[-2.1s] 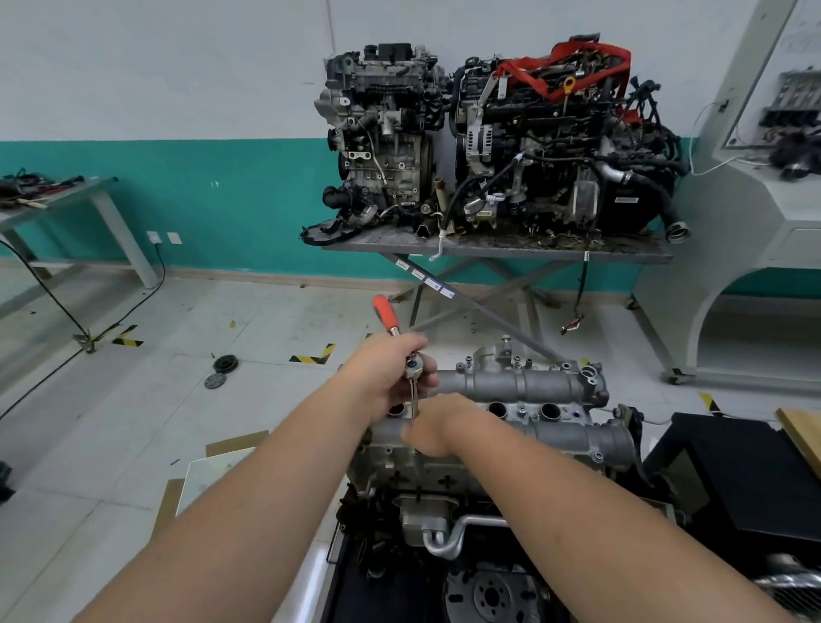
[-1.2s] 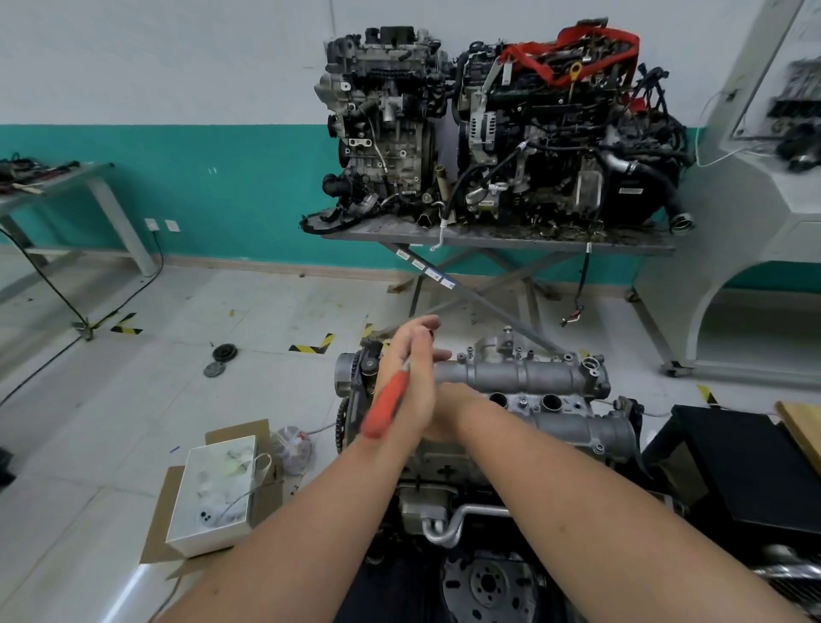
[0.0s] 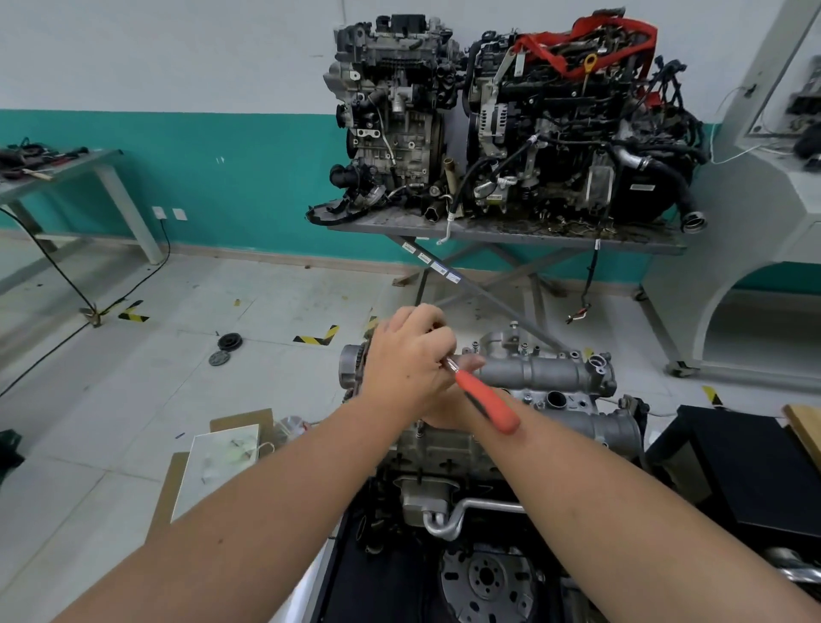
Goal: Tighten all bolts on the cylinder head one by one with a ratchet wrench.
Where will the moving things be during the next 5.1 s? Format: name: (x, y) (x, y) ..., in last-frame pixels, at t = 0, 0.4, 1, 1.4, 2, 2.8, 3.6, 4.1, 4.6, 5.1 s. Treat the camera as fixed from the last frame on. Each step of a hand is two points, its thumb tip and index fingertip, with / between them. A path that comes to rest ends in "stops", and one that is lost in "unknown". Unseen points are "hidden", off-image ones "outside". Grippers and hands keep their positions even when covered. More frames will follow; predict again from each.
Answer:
red-handled ratchet wrench: (462, 378) (377, 331) (451, 326) (409, 366) (413, 318) (474, 339) (437, 324) (403, 321) (430, 321) (406, 319)
left hand: (477, 356)/(442, 357) (412, 311)/(431, 322) (451, 331)/(434, 340) (427, 317)/(437, 315) (425, 325)/(430, 337) (478, 340)/(445, 354) (441, 341)/(445, 347) (419, 319)/(422, 332) (445, 336)/(443, 338) (429, 326)/(428, 316)

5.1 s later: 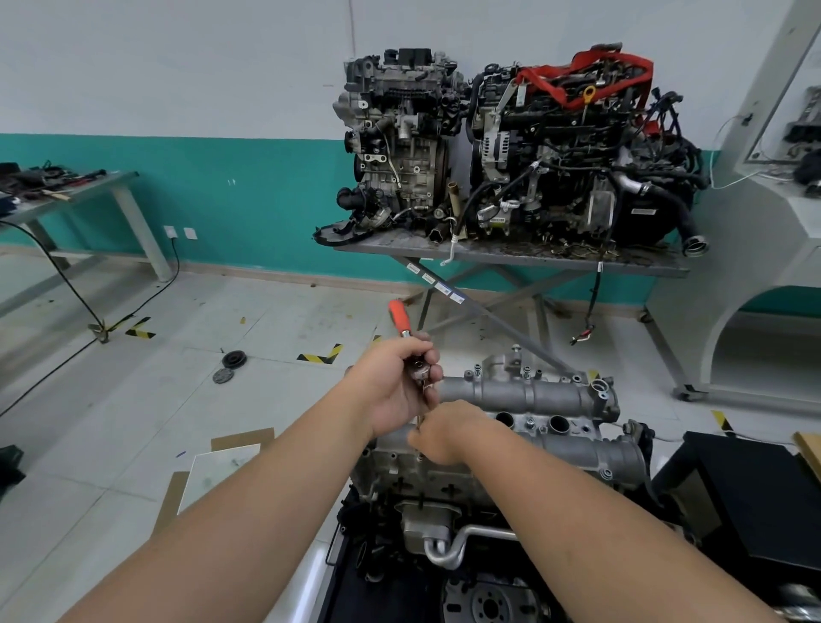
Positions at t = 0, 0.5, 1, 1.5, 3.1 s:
red-handled ratchet wrench: (408, 342) (397, 340) (472, 364) (421, 409) (372, 348)
left hand: (430, 350)/(429, 340) (417, 354)/(421, 331) (466, 367)/(443, 372) (452, 359)/(460, 348) (392, 331)/(423, 347)
right hand: (417, 424)/(427, 428) (414, 421)/(423, 422) (420, 428)/(429, 435) (452, 408)/(456, 397) (409, 421)/(418, 432)

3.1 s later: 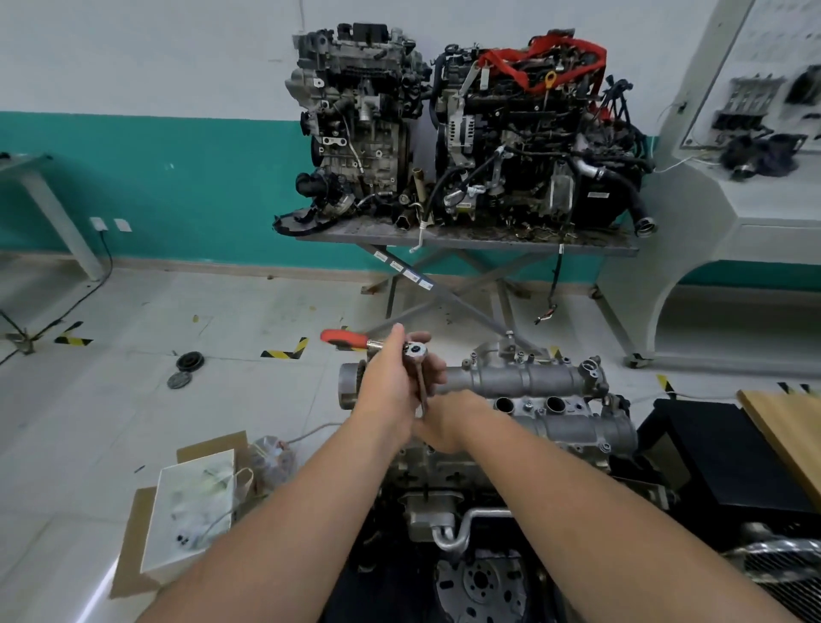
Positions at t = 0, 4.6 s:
red-handled ratchet wrench: (377, 346) (391, 361)
left hand: (401, 328)/(434, 342) (419, 326)/(452, 321)
right hand: (420, 416)/(427, 426) (430, 415)/(428, 408)

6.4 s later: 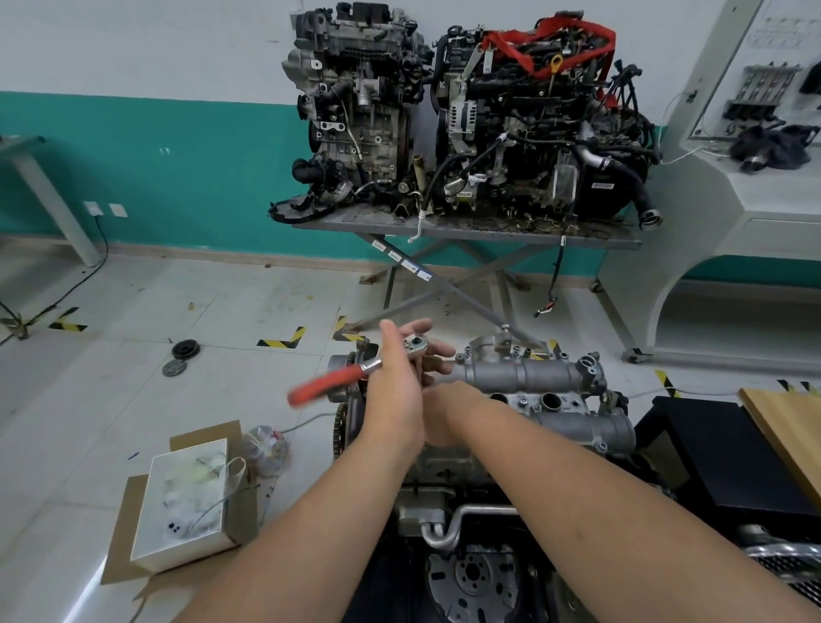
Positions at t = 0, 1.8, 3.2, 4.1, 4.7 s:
red-handled ratchet wrench: (367, 369) (382, 376) (395, 391) (456, 329) (426, 395)
left hand: (393, 318)/(438, 322) (411, 326)/(443, 326) (420, 325)/(438, 319) (457, 338)/(451, 356) (455, 343)/(450, 343)
right hand: (418, 416)/(420, 421) (419, 418)/(415, 401) (412, 418)/(408, 403) (412, 416)/(423, 413) (426, 394)/(427, 389)

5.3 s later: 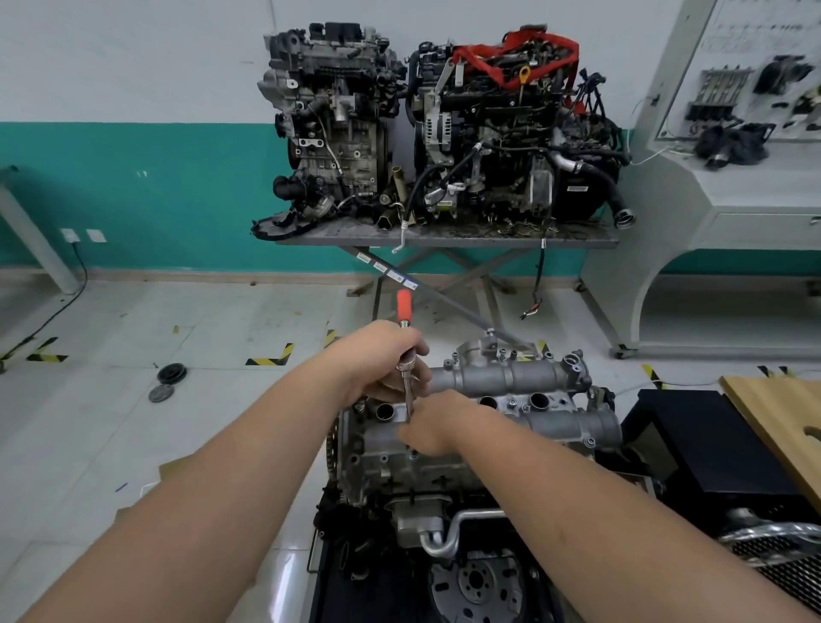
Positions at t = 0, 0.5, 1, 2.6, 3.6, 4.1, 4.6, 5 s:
red-handled ratchet wrench: (405, 331) (458, 380) (364, 349) (426, 415) (457, 366) (358, 388) (417, 337) (463, 376)
left hand: (420, 345)/(424, 356) (466, 365)/(421, 367) (393, 326)/(428, 345) (455, 361)/(435, 353) (472, 362)/(431, 365) (372, 327)/(412, 330) (439, 331)/(432, 363) (459, 372)/(433, 372)

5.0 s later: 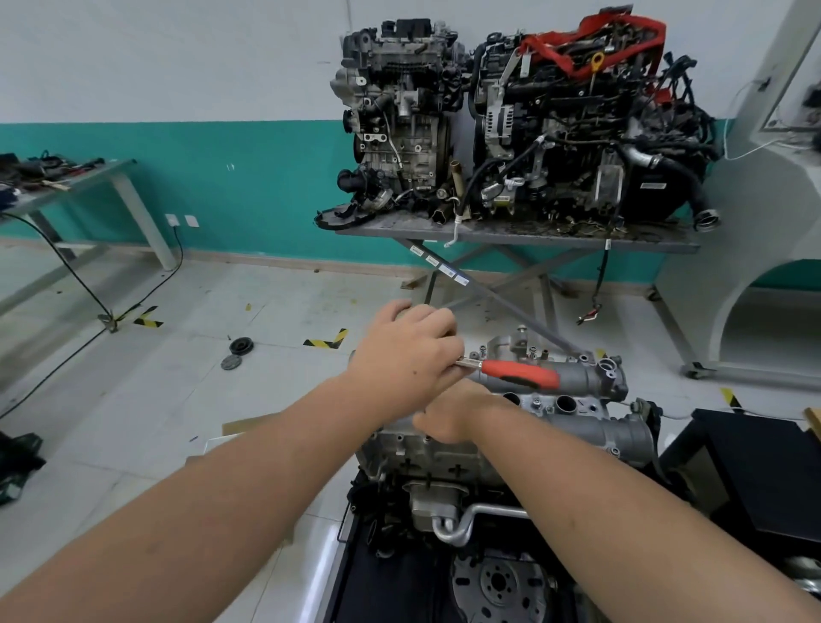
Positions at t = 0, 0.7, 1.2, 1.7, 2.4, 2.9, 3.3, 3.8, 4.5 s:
red-handled ratchet wrench: (477, 366) (384, 334) (439, 321) (447, 380) (419, 322) (442, 334) (408, 379) (429, 325) (464, 369)
left hand: (466, 358)/(443, 357) (411, 317)/(430, 332) (447, 333)/(444, 349) (459, 348)/(449, 325) (428, 313)/(437, 329) (448, 342)/(437, 355) (430, 330)/(451, 330) (437, 319)/(452, 334) (468, 360)/(454, 347)
right hand: (425, 398)/(433, 397) (417, 406)/(429, 417) (426, 409)/(436, 415) (416, 373)/(415, 362) (421, 410)/(434, 418) (417, 410)/(432, 412) (427, 412)/(424, 412) (421, 410)/(432, 415) (418, 392)/(412, 376)

